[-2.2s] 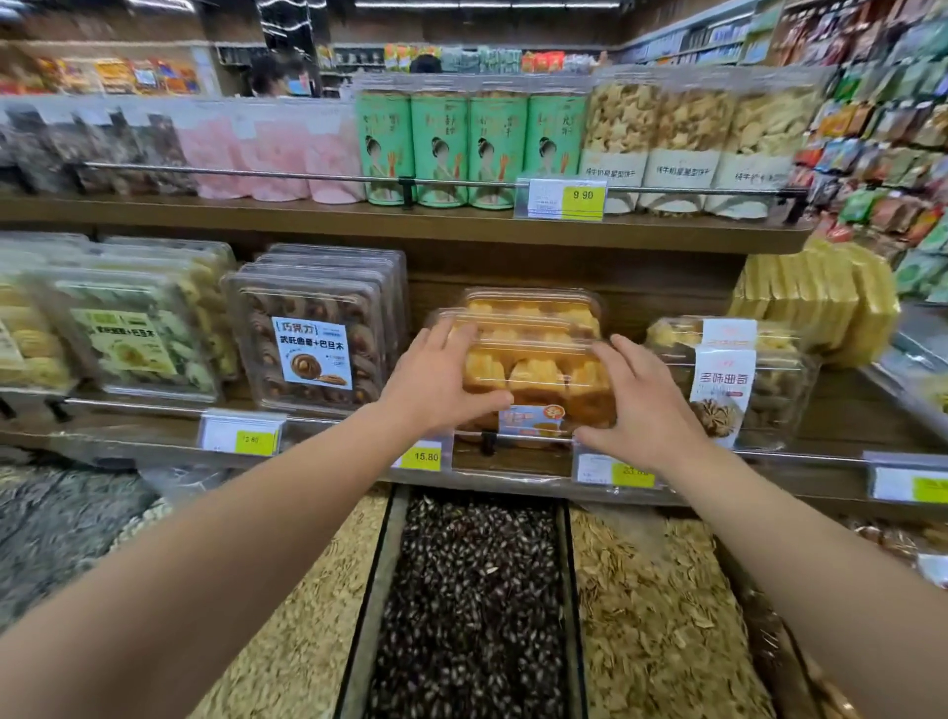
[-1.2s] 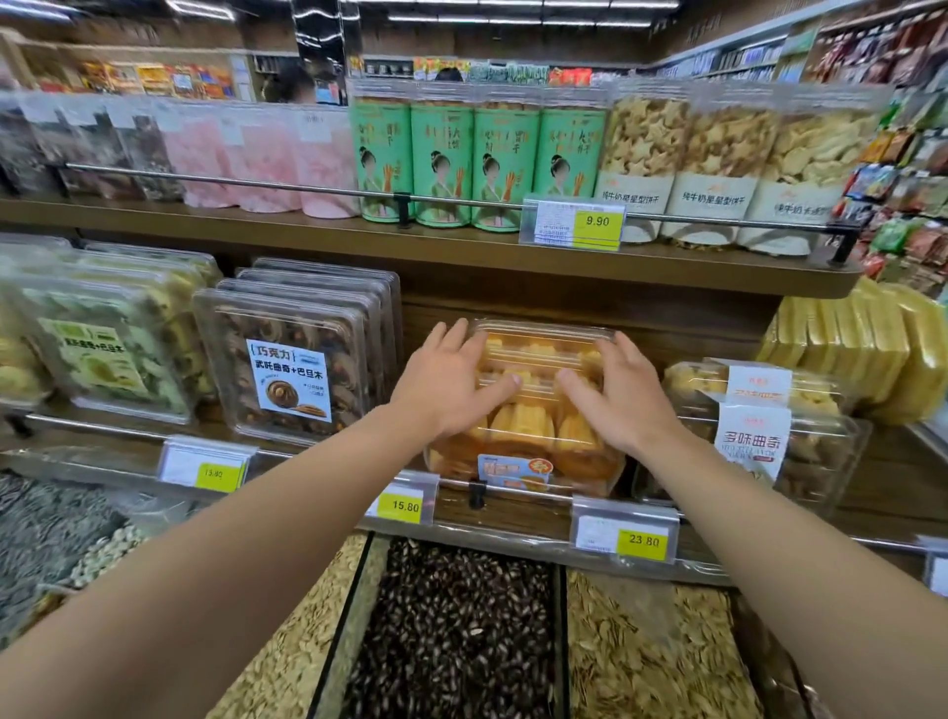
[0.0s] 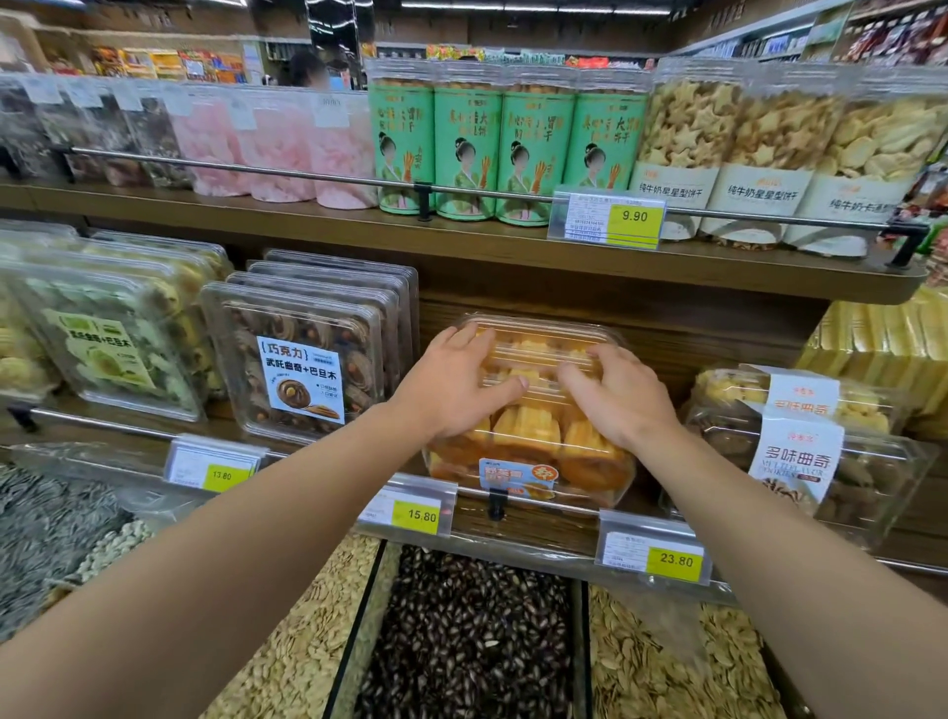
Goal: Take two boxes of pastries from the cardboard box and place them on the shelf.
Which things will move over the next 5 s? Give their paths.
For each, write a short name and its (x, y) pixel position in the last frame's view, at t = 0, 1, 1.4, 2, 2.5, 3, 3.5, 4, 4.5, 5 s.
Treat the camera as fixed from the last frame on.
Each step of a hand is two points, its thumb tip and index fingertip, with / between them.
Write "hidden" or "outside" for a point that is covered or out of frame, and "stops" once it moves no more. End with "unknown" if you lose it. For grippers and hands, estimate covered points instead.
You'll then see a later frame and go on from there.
clear box of yellow pastries: (530, 437) (509, 435) (485, 432) stops
clear box of brown cookies with white label: (795, 470) (795, 470) (795, 470) (772, 481) (773, 477) (800, 481) (792, 478) (744, 470) (744, 470) (781, 479)
clear box of yellow cookies with white label: (800, 397) (800, 397) (800, 397) (800, 397) (804, 399) (818, 397) (811, 395) (765, 388) stops
left hand: (524, 378)/(491, 327) (492, 457)/(500, 388) (622, 468)/(622, 390) (797, 481)/(785, 378) (804, 477)/(780, 371) (825, 482)/(796, 373) (824, 480)/(778, 365) (765, 466)/(735, 369) (763, 464)/(737, 390) (772, 493)/(762, 401)
right hand: (557, 358)/(586, 341) (537, 500)/(555, 405) (735, 535)/(770, 445) (889, 433)/(907, 395) (836, 430)/(848, 380) (839, 448)/(846, 376) (841, 420)/(860, 376) (794, 425)/(819, 366) (799, 469)/(807, 405) (833, 513)/(851, 416)

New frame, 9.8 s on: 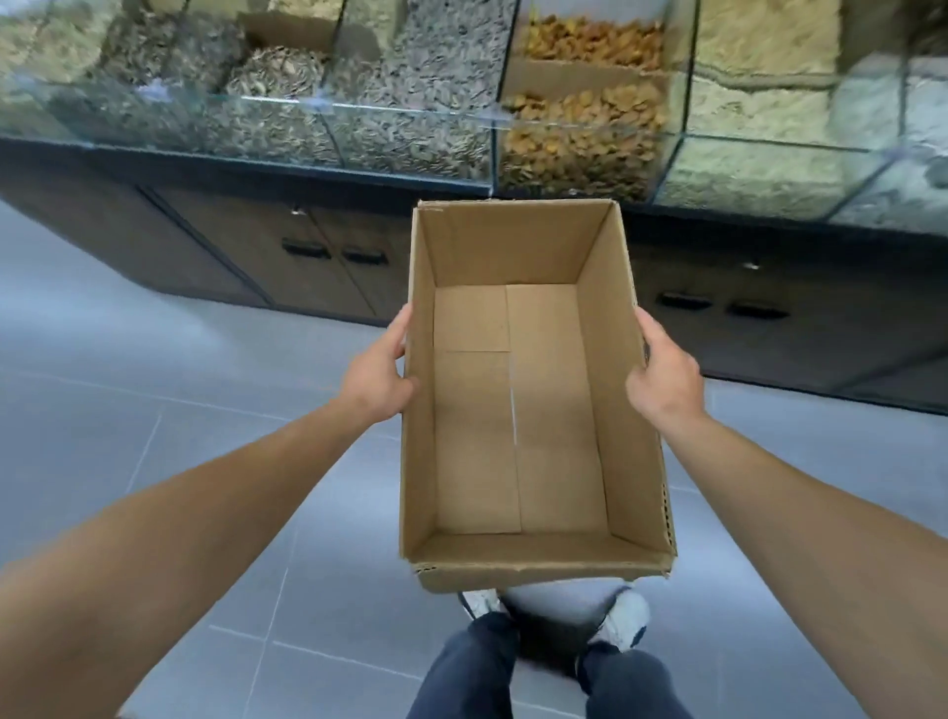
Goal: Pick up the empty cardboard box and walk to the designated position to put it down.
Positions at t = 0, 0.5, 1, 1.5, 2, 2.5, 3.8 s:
empty cardboard box: (529, 393) (903, 484) outside outside outside outside outside
left hand: (413, 376)/(411, 296) outside outside outside unknown
right hand: (647, 371)/(635, 303) outside outside unknown

